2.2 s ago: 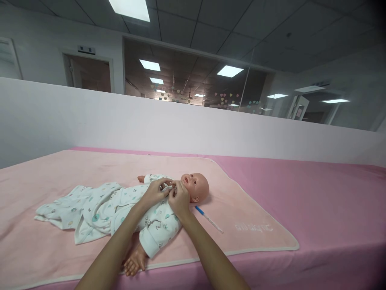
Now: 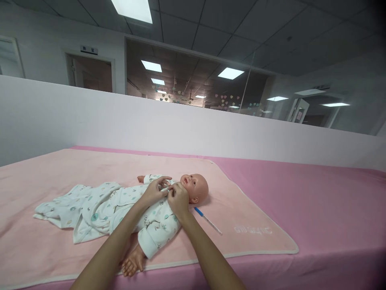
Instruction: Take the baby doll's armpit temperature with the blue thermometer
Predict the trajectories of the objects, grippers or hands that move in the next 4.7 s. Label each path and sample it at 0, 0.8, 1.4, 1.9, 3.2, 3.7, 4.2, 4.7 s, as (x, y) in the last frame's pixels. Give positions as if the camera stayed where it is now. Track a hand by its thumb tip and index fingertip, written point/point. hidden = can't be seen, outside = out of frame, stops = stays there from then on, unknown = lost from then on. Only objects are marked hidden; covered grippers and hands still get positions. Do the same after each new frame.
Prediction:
left hand: (169, 191)/(173, 179) (153, 190)/(156, 184) (154, 194)/(156, 192) (153, 194)/(156, 193) (135, 201)/(138, 197) (136, 201)/(140, 198) stops
right hand: (174, 191)/(168, 191) (161, 195)/(157, 192) (161, 195)/(159, 195) (159, 193)/(156, 193) (141, 201)/(140, 199) (144, 197)/(143, 197) stops

